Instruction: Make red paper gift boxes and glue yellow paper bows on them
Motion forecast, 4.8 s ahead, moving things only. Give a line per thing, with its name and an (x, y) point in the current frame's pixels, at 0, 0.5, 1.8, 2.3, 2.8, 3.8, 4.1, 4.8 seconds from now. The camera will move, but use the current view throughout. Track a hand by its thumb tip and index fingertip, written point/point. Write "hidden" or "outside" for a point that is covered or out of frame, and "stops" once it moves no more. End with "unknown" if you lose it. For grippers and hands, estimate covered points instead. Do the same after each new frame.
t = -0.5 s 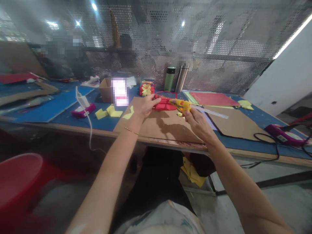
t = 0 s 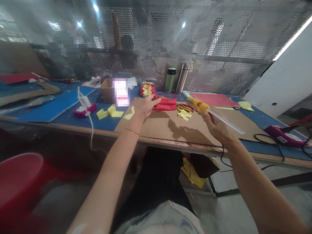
yellow hot glue gun: (200, 107) hidden (224, 120) stops
yellow paper bow: (184, 114) (184, 114) (184, 114) (184, 114) (183, 116) (179, 114) (176, 106) (170, 109)

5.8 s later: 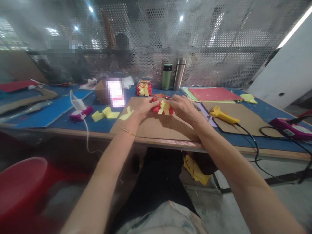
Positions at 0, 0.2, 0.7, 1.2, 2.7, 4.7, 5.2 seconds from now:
red paper gift box: (162, 107) (162, 107) (163, 107) (163, 107) (160, 100) (163, 104) (166, 104)
yellow paper bow: (164, 108) (164, 108) (164, 109) (164, 109) (160, 101) (164, 106) (167, 104)
left hand: (160, 103)/(159, 103) (160, 103)/(159, 103) (161, 103)/(159, 104) (161, 104)/(159, 104) (155, 98)/(155, 97) (158, 101)/(159, 99) (159, 104)/(161, 102)
right hand: (172, 104)/(166, 104) (172, 104)/(166, 104) (172, 105)/(167, 106) (172, 105)/(167, 106) (178, 102)/(174, 104) (168, 107)/(170, 107) (170, 104)/(174, 107)

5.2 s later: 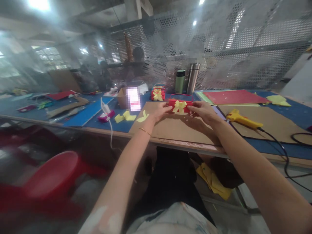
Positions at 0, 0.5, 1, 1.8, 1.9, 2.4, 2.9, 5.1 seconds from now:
red paper gift box: (179, 107) (179, 108) (178, 108) (174, 102) (173, 101) (160, 93) hidden hidden
yellow paper bow: (180, 107) (179, 109) (179, 108) (174, 103) (173, 102) (161, 94) hidden hidden
left hand: (173, 107)/(174, 106) (172, 107)/(175, 106) (173, 107)/(175, 105) (167, 104)/(168, 103) (166, 103)/(167, 102) (156, 92)/(155, 94) unknown
right hand: (183, 107)/(188, 109) (183, 110)/(186, 111) (183, 109)/(185, 111) (190, 101)/(190, 102) (190, 101)/(190, 101) (186, 107)/(186, 108) (185, 108)/(184, 109) (179, 122)/(175, 123)

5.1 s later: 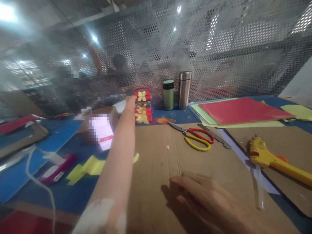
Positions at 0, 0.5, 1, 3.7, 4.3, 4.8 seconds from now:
red paper sheet: (242, 110) (242, 110) (242, 110) (242, 110) (250, 108) (254, 111)
right hand: (182, 195)/(173, 196) (181, 184)/(187, 199) (187, 163)/(187, 168) (213, 119)/(216, 114) stops

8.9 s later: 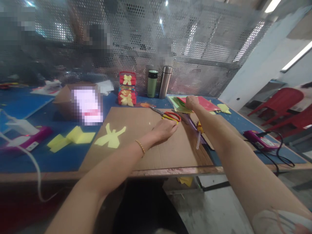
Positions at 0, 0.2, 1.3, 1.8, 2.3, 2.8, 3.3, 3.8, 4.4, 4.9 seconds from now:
yellow hot glue gun: (200, 127) (200, 127) (200, 127) (207, 128) (213, 126) (219, 127) stops
red paper sheet: (197, 104) (197, 104) (166, 142) (167, 152) (167, 152) (176, 146) (184, 139) (183, 134) (189, 134) (186, 133)
left hand: (177, 125)/(174, 131) (177, 126)/(174, 131) (138, 144)/(139, 146) (127, 160)/(141, 161) (127, 160)/(143, 160) (151, 149)/(151, 151) (163, 131)/(155, 132) (164, 129)/(156, 131) stops

